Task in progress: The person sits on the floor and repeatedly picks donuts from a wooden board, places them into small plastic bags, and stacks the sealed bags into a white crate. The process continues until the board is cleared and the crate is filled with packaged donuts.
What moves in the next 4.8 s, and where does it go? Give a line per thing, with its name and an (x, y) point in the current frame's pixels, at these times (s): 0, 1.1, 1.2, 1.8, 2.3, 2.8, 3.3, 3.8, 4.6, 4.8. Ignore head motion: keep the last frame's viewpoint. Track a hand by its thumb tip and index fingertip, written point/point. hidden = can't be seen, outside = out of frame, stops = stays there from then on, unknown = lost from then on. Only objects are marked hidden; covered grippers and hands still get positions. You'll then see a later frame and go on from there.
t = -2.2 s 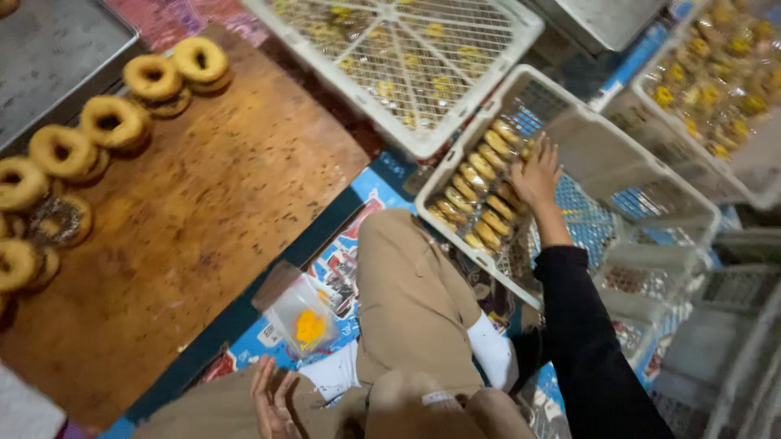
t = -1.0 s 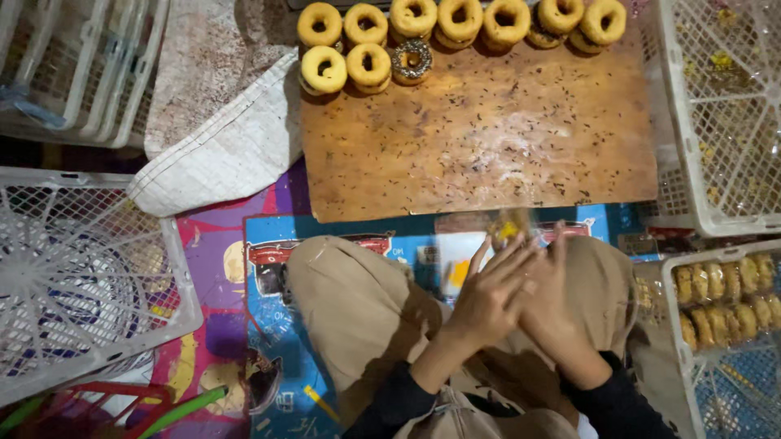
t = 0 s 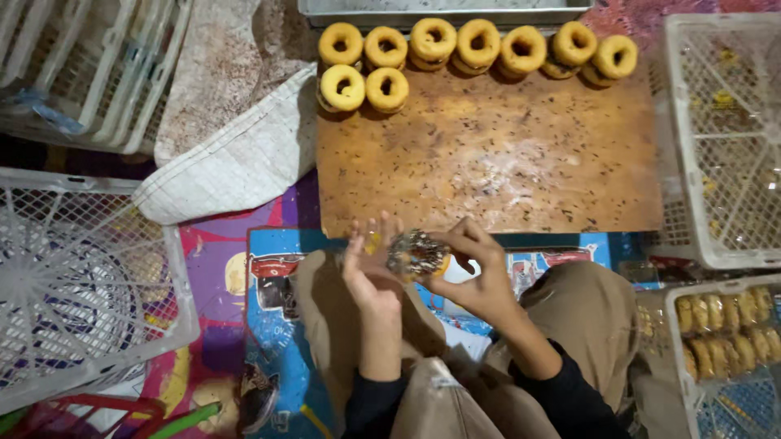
chocolate sprinkle donut: (417, 255) (556, 346) (542, 376) (387, 312) (427, 265) stops
chocolate sprinkle donut: (387, 88) (387, 88) (387, 88) (387, 88) (387, 88) (387, 88) (387, 88) (383, 85) (418, 284) (397, 259)
small clear plastic bag: (381, 246) (575, 363) (561, 393) (388, 313) (427, 265) stops
small clear plastic bag: hidden hidden hidden hidden (463, 281) (493, 282) (517, 230) (310, 235) (378, 259) (375, 248)
left hand: (356, 240)/(357, 223) (542, 380)/(547, 378) (531, 396)/(533, 383) (375, 309)/(365, 322) (433, 259)/(421, 244) (519, 281)/(501, 261) (502, 292)/(490, 258) (272, 229)/(284, 215) (356, 259)/(359, 220) (385, 280)/(400, 233)
right hand: (429, 279)/(431, 235) (552, 382)/(559, 376) (586, 328)/(605, 315) (406, 305)/(406, 320) (467, 278)/(468, 271) (497, 295)/(492, 285) (475, 281)/(498, 233) (376, 108)/(403, 73) (439, 312)/(446, 269) (460, 327)/(465, 276)

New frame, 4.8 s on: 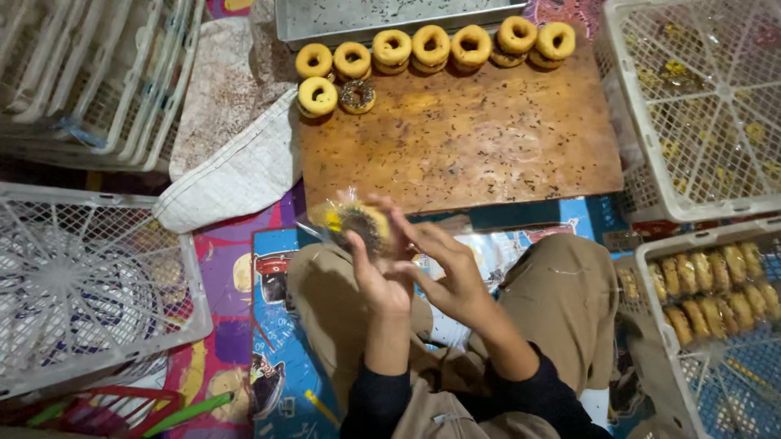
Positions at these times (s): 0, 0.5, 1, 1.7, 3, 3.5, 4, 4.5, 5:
chocolate sprinkle donut: (364, 228) (470, 320) (494, 294) (372, 298) hidden (403, 244) stops
chocolate sprinkle donut: (358, 96) (358, 96) (358, 96) (358, 96) (358, 96) (365, 102) (368, 212) (487, 324) (462, 329)
small clear plastic bag: (348, 223) (465, 308) (487, 293) (371, 301) hidden (403, 244) stops
small clear plastic bag: hidden hidden hidden hidden (476, 200) (300, 218) (365, 216) (482, 315) (459, 326)
left hand: (347, 237)/(360, 201) (432, 271)/(435, 255) (467, 310)/(468, 298) (359, 300)/(352, 303) (449, 237)/(430, 207) (272, 214)/(283, 203) (343, 214)/(336, 190) (455, 279)/(451, 271) (441, 299)/(441, 293)
right hand: (408, 268)/(404, 221) (473, 294)/(456, 267) (507, 282)/(508, 267) (391, 298)/(393, 317) (443, 253)/(444, 218) (378, 127)/(383, 103) (395, 239)/(392, 210) (496, 278)/(484, 253) (526, 238)/(532, 224)

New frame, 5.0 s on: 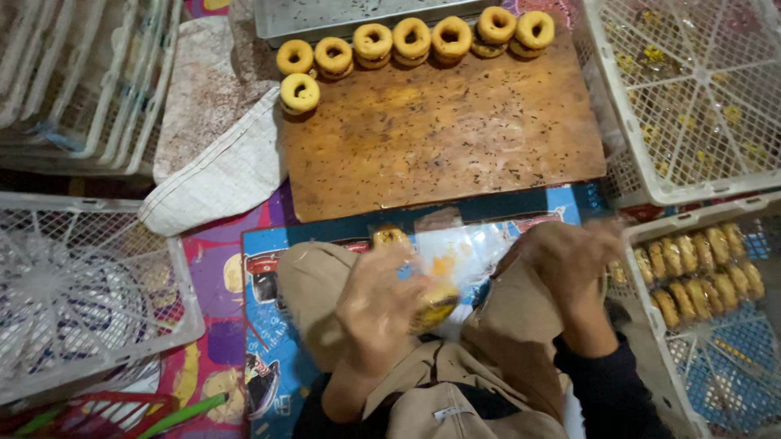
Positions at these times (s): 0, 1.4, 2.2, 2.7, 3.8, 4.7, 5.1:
chocolate sprinkle donut: (432, 306) (394, 229) stops
pale yellow donut: (299, 93) (299, 93) (299, 93) (305, 108) (475, 270) (357, 232) (383, 262)
small clear plastic bag: (432, 306) (394, 231) stops
small clear plastic bag: hidden hidden (360, 217) (276, 238) (472, 272) (357, 239) (382, 273)
left hand: (416, 281)/(415, 275) (420, 245)/(411, 233) (327, 217)/(335, 202) (243, 225)/(257, 217) (459, 268)/(447, 262) (334, 253)/(334, 252) (371, 274)/(365, 279)
right hand: (498, 221)/(502, 207) (486, 242)/(486, 237) (371, 257)/(360, 232) (303, 133)/(321, 96) (493, 257)/(474, 237) (385, 245)/(386, 247) (395, 278)/(402, 283)

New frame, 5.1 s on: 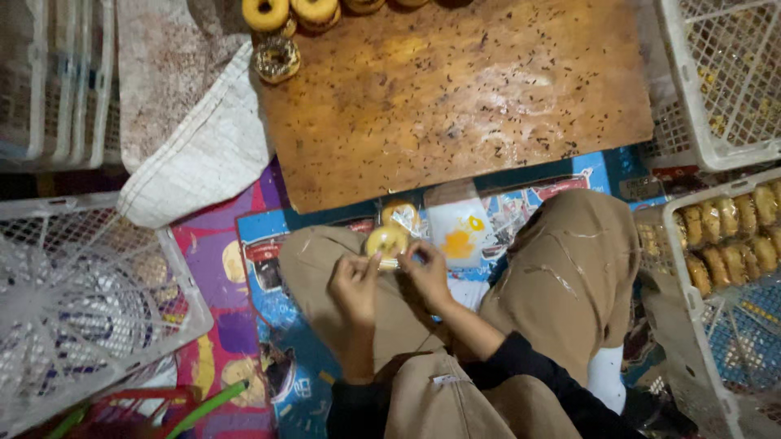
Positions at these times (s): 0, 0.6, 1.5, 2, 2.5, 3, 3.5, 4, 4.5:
chocolate sprinkle donut: (400, 216) (453, 212) (699, 300) (702, 314) stops
pale yellow donut: (387, 245) (447, 226) (699, 309) (696, 321) stops
small clear plastic bag: (387, 249) (439, 228) (676, 308) (663, 321) hidden hidden hidden hidden hidden
left hand: (375, 258)/(368, 264) (455, 231)/(438, 206) (555, 276)/(550, 235) (460, 246)/(460, 231) (406, 268)/(406, 257) (432, 268)/(431, 259) (489, 267)/(491, 258) (463, 263)/(466, 252) (399, 266)/(397, 257)
right hand: (401, 254)/(409, 259) (445, 245)/(458, 211) (671, 311)/(714, 286) (728, 324)/(717, 323) (703, 327)/(722, 332) (690, 335)/(693, 328) (698, 339)/(701, 337) (554, 316)/(544, 303) (493, 211)/(496, 206)

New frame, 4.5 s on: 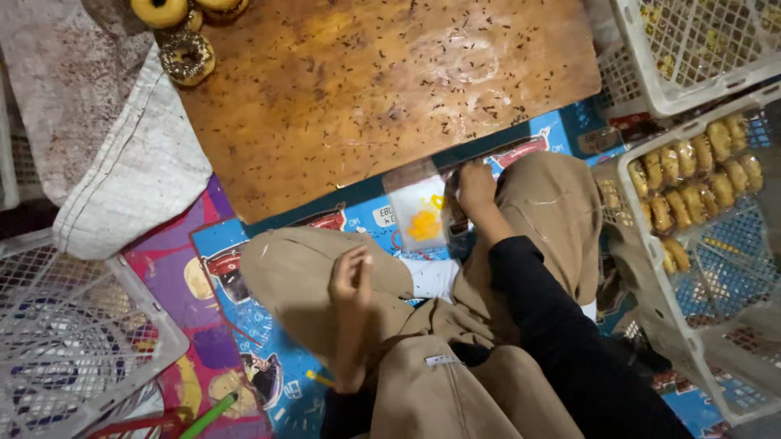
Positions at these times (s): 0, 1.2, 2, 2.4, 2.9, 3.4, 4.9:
chocolate sprinkle donut: (187, 57) (192, 59) (296, 242) (424, 335) (421, 364) (375, 318) (336, 209)
small clear plastic bag: hidden (192, 279) (267, 253) (421, 335) (424, 375) (374, 323) (336, 208)
left hand: (366, 262)/(363, 252) (168, 285)/(165, 272) (264, 273)/(230, 226) (383, 304)/(372, 291) (393, 386)/(387, 389) (368, 367)/(363, 364) (455, 224)/(447, 195)
right hand: (459, 186)/(461, 180) (167, 93)/(182, 33) (312, 298)/(298, 261) (417, 334)/(384, 293) (492, 264)/(490, 273) (427, 378)/(404, 367) (439, 223)/(428, 196)

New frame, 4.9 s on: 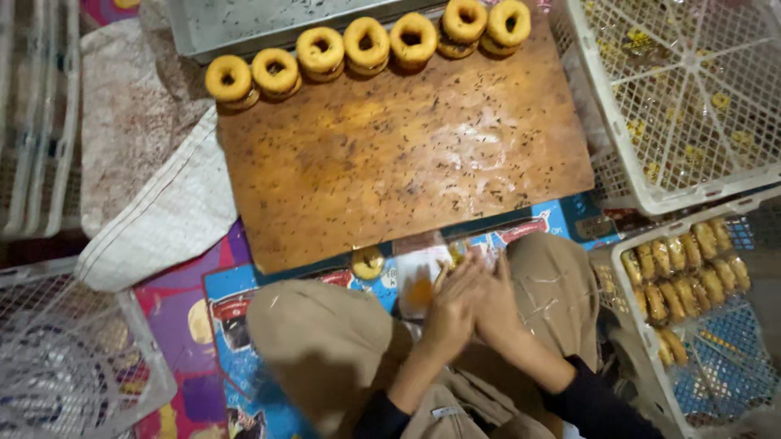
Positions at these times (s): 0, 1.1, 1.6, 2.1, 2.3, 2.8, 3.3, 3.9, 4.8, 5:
chocolate sprinkle donut: (509, 22) (401, 259) (409, 326) (424, 368) outside (395, 405) (321, 331) (329, 360) (368, 262) (373, 261)
small clear plastic bag: (459, 260) (376, 248) (408, 330) (424, 374) outside (395, 405) (322, 325) (326, 347) (368, 262) (373, 261)
left hand: (475, 291)/(468, 264) (340, 247)/(355, 218) (366, 328)/(337, 294) (430, 402)/(415, 397) (401, 417)/(393, 415) (382, 410)/(378, 415) (290, 329)/(289, 326) (287, 331)/(290, 332) (389, 273)/(371, 260) (467, 282)/(471, 270)
right hand: (457, 288)/(449, 263) (425, 278)/(431, 243) (424, 342)/(416, 332) (457, 385)/(449, 387) (488, 339)/(498, 347) (451, 359)/(435, 347) (353, 293)/(350, 290) (336, 304)/(342, 315) (429, 285)/(427, 283) (463, 291)/(458, 279)

